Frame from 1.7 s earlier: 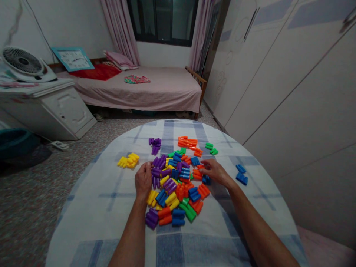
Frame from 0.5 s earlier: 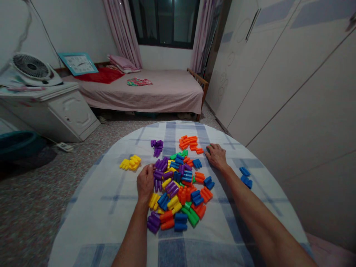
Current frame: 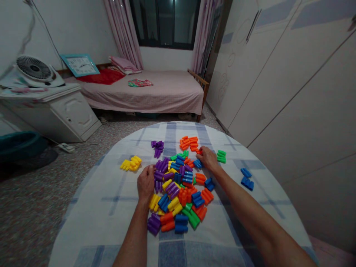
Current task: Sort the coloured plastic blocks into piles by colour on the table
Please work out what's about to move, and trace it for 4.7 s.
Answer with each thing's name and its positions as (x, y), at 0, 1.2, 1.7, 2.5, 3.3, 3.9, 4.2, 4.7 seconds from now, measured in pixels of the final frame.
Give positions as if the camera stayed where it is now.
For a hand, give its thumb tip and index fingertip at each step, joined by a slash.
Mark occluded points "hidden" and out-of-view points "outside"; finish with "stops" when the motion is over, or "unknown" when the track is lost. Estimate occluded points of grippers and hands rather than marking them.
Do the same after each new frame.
green block: (185, 154) (205, 154) (211, 155) hidden hidden hidden hidden hidden
green block: (180, 156) (180, 156) (180, 153) (210, 154) stops
green block: (174, 158) (174, 158) (174, 158) (174, 158) (196, 153) (221, 165) stops
orange block: (190, 164) (190, 164) (190, 164) (190, 164) (196, 164) (202, 165) stops
right hand: (199, 154)/(200, 150) (205, 153)/(202, 151) (185, 158)/(183, 154) (206, 156)/(204, 152) (198, 154)/(198, 153) (223, 165)/(222, 164) (220, 166)/(218, 164) (202, 168)/(201, 161)

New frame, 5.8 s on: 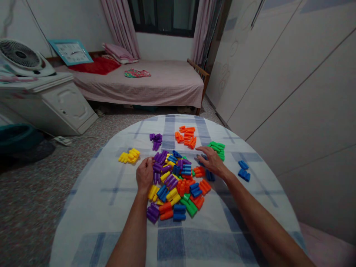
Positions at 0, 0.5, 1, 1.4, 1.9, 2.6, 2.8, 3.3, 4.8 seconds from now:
blue block: (201, 160) (215, 165) (228, 169) (238, 172) (238, 172) hidden hidden hidden hidden
bunch of blue blocks: (186, 169) (186, 169) (186, 169) (186, 169) (189, 165) (221, 172) (229, 175) (235, 182) (235, 182)
left hand: (150, 158)/(154, 159) (150, 158)/(154, 159) (150, 158)/(154, 159) (150, 158)/(154, 159) (150, 159)/(154, 159) (150, 158)/(154, 159) (151, 158)/(154, 158) (150, 158)/(154, 159) (158, 162)/(166, 152)
right hand: (198, 156)/(195, 150) (221, 172)/(219, 172) (218, 165)/(214, 163) (177, 158)/(172, 149) (187, 166)/(184, 161) (220, 174)/(218, 165) (229, 178)/(227, 169) (216, 169)/(212, 163) (218, 170)/(212, 163)

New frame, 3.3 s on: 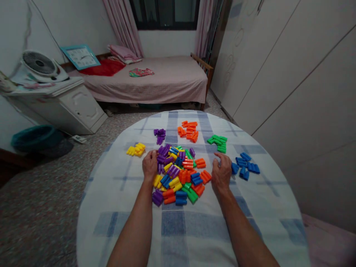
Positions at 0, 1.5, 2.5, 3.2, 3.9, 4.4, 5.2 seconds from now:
bunch of purple blocks: (164, 151) (164, 149) (164, 135) (162, 138) (162, 138) (162, 138) hidden
purple block: (161, 168) (161, 168) (161, 168) (159, 160) (161, 139) (158, 140) hidden
purple block: (167, 160) (167, 160) (167, 160) (167, 160) (167, 160) (166, 160) (162, 140)
left hand: (155, 151)/(158, 152) (162, 154)/(169, 145) (164, 138)/(163, 134) (159, 163)/(162, 156) (161, 144)/(160, 136) (161, 170)/(166, 153) (160, 142)/(159, 139)

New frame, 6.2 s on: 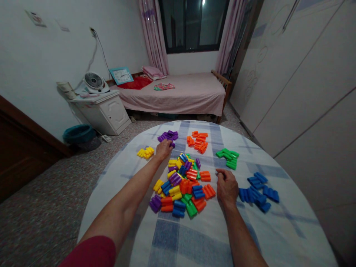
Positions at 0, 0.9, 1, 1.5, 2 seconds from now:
small purple block: (198, 163) (194, 149) (181, 142) (166, 141) (166, 142)
left hand: (172, 147)/(172, 143) (192, 152)/(193, 151) (182, 146)/(182, 144) (166, 143)/(164, 138) (185, 162)/(186, 156)

